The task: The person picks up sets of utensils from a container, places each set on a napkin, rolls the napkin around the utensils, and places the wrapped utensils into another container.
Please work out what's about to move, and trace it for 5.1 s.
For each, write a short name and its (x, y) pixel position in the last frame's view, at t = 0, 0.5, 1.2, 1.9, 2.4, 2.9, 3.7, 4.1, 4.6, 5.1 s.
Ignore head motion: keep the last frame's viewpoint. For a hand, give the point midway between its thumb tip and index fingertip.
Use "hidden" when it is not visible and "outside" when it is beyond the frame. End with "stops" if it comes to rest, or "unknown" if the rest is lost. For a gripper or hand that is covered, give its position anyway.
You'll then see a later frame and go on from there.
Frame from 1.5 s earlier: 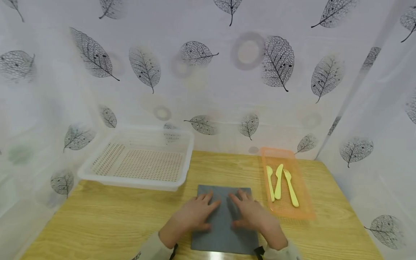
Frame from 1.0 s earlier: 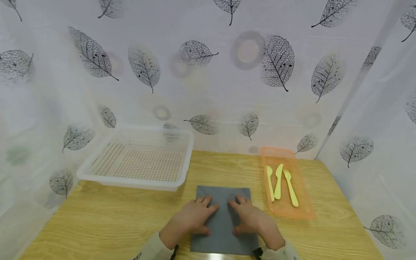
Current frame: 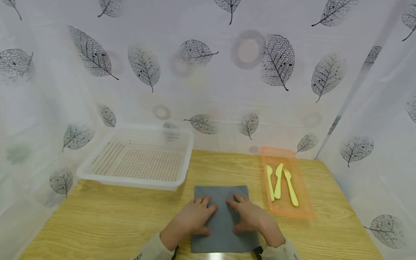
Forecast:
right hand: (229, 217) (229, 217) (229, 217) (230, 217) (226, 223) stops

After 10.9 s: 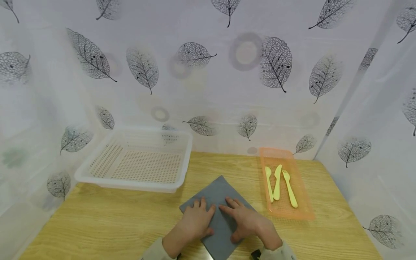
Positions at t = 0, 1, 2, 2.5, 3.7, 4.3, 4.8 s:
left hand: (213, 220) (213, 221) (213, 221) (213, 221) (213, 219) (232, 204) (256, 192)
right hand: (225, 225) (224, 225) (224, 224) (224, 224) (224, 212) (253, 189) (285, 179)

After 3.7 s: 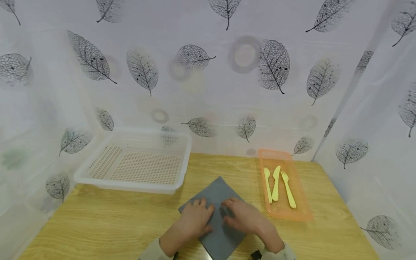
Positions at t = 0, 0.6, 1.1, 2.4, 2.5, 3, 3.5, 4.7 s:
yellow plastic knife: (276, 183) (276, 183) (276, 183) (277, 183) (276, 183) (278, 181) (278, 180) (243, 167)
left hand: (212, 220) (231, 204) (255, 192) (265, 194) (265, 193) (265, 193) (265, 193) (235, 192)
right hand: (223, 213) (252, 190) (284, 179) (277, 185) (278, 186) (278, 185) (279, 184) (245, 177)

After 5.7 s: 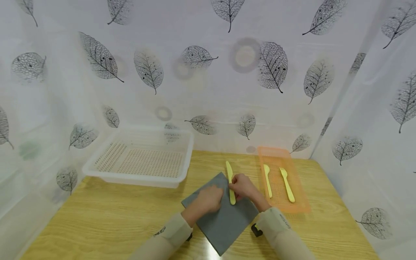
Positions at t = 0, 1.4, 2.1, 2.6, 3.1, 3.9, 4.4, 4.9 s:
yellow plastic knife: (231, 183) (230, 191) (230, 193) (230, 192) (230, 192) (231, 193) (234, 197) (234, 197)
left hand: (218, 201) (217, 203) (218, 203) (218, 203) (218, 203) (218, 204) (224, 198) (242, 192)
right hand: (232, 188) (229, 199) (229, 200) (229, 201) (230, 201) (232, 202) (237, 195) (260, 175)

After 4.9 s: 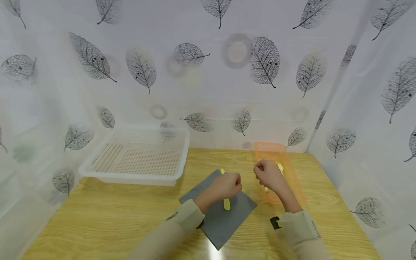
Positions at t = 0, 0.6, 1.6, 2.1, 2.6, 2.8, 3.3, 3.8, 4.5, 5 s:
yellow plastic spoon: (266, 188) (266, 188) (265, 177) (265, 177) (266, 178) (267, 178) (271, 179) (272, 177) (262, 165) (244, 165)
left hand: (238, 187) (254, 185) (259, 186) (259, 186) (259, 186) (259, 186) (260, 186) (260, 187) (251, 183) (228, 179)
right hand: (255, 170) (272, 178) (268, 179) (268, 180) (268, 180) (268, 180) (269, 181) (272, 179) (262, 170) (242, 169)

